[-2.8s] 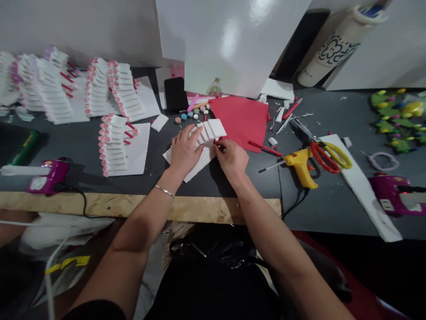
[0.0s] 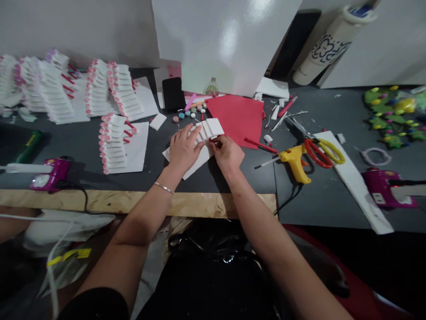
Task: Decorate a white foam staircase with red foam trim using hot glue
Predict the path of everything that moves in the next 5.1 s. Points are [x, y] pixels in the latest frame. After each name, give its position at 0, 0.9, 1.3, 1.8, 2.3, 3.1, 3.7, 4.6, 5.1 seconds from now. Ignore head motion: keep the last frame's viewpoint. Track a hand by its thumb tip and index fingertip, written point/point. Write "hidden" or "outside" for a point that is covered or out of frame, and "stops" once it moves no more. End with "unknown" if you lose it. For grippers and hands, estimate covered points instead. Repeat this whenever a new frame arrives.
left hand: [203, 142]/[201, 127] [194, 133]/[194, 128] [211, 173]/[211, 172] [207, 173]/[208, 166] stops
right hand: [211, 143]/[211, 143] [218, 146]/[218, 146] [218, 149]/[217, 150] [217, 146]/[214, 145] [210, 145]/[210, 142] [211, 143]/[211, 142] [212, 143]/[212, 142] [215, 142]/[214, 142] [211, 143]/[211, 143]

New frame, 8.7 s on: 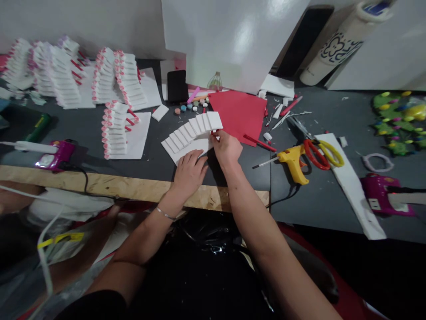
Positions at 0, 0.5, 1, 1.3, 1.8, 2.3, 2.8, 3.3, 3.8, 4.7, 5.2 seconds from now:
long red foam strip: [260, 143] [260, 143] [260, 143] [260, 143] [260, 143] [260, 143] [260, 143] [260, 143] [260, 143] [205, 138] [204, 124]
short red foam piece: [214, 134] [213, 134] [212, 135] [211, 135] [211, 134] [213, 136] [236, 149] [219, 152] [217, 156] [215, 162] [215, 162]
left hand: [205, 166]/[207, 159] [206, 166]/[207, 159] [205, 166]/[207, 159] [205, 166]/[207, 159] [205, 166]/[208, 159] [205, 166]/[207, 159] [206, 165]/[206, 158] [209, 157]/[211, 151] [216, 157]/[217, 159] [206, 137]/[205, 138] [203, 125]/[206, 125]
right hand: [213, 136]/[213, 136] [212, 136]/[212, 136] [210, 136]/[211, 137] [209, 137]/[210, 135] [209, 137]/[211, 135] [212, 140]/[212, 139] [235, 150]/[236, 152] [219, 155]/[216, 157] [288, 140]/[284, 143] [211, 146]/[210, 141] [216, 153]/[212, 145]

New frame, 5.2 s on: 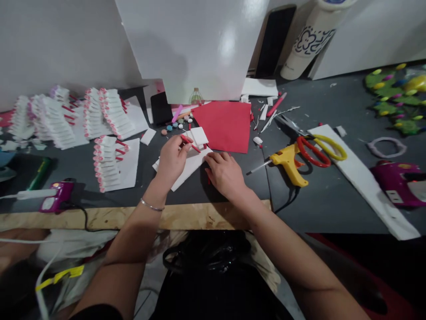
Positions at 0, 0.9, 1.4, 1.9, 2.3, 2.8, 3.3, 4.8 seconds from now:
long red foam strip: [190, 143] [194, 141] [194, 140] [198, 141] [197, 138] [197, 139] [197, 139] [229, 138]
left hand: [189, 145]/[192, 144] [196, 145]/[197, 144] [195, 146]/[197, 145] [199, 144]/[201, 142] [203, 145]/[200, 143] [204, 145]/[197, 141] [205, 144]/[198, 141] [188, 159]/[178, 138]
right hand: [208, 169]/[204, 160] [210, 167]/[204, 164] [210, 154]/[213, 152] [211, 155]/[220, 151] [212, 154]/[220, 150] [212, 150]/[214, 149] [204, 147]/[202, 148] [223, 139]/[221, 138]

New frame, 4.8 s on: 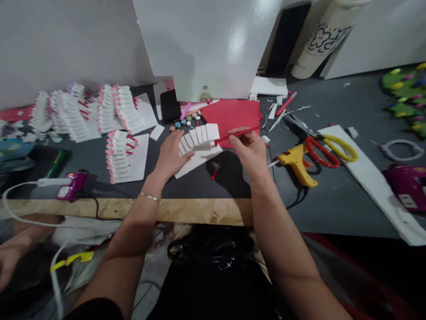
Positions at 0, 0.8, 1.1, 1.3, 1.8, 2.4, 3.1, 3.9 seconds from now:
white foam staircase: [196, 147] [196, 149] [196, 152] [197, 151] [199, 154] [203, 154] [202, 154] [196, 160]
long red foam strip: [236, 135] [235, 130] [222, 136] [219, 138] [228, 142] [223, 142] [223, 141] [220, 144]
left hand: [194, 155]/[185, 134] [198, 139]/[194, 126] [197, 141]/[190, 127] [197, 142]/[190, 128] [205, 151]/[197, 133] [211, 152]/[203, 135] [210, 147]/[203, 136] [219, 162]/[219, 149]
right hand: [231, 136]/[229, 135] [243, 130]/[240, 131] [227, 139]/[227, 137] [224, 141]/[225, 140] [227, 141]/[226, 141] [220, 143]/[217, 136] [218, 143]/[217, 140] [219, 145]/[219, 143]

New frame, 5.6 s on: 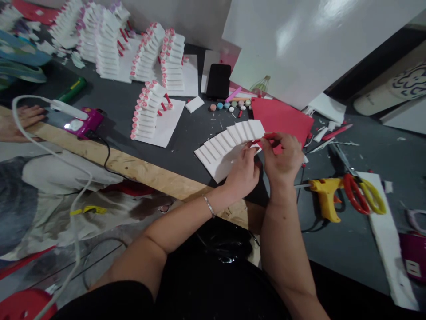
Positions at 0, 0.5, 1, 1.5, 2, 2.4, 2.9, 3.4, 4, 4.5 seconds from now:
long red foam strip: [265, 140] [263, 138] [265, 137] [265, 136] [265, 138] [266, 137] [268, 134] [279, 134] [265, 123] [271, 140]
yellow-handled scissors: [365, 188] [365, 188] [365, 188] [365, 188] [365, 188] [365, 188] [365, 188] [365, 188] [361, 182] [343, 173]
left hand: [255, 163]/[262, 148] [242, 142]/[243, 125] [248, 141]/[257, 125] [249, 142]/[257, 126] [248, 142]/[256, 126] [246, 142]/[257, 127] [247, 140]/[258, 123] [259, 137]/[263, 137] [266, 141]/[263, 142] [270, 153]/[265, 153]
right hand: [264, 140]/[263, 139] [260, 140]/[260, 138] [262, 139]/[262, 136] [262, 139]/[263, 137] [256, 147]/[255, 145] [256, 146]/[255, 144] [256, 144]/[255, 145] [265, 140]/[261, 142] [371, 180]/[364, 180] [353, 182]/[354, 178]

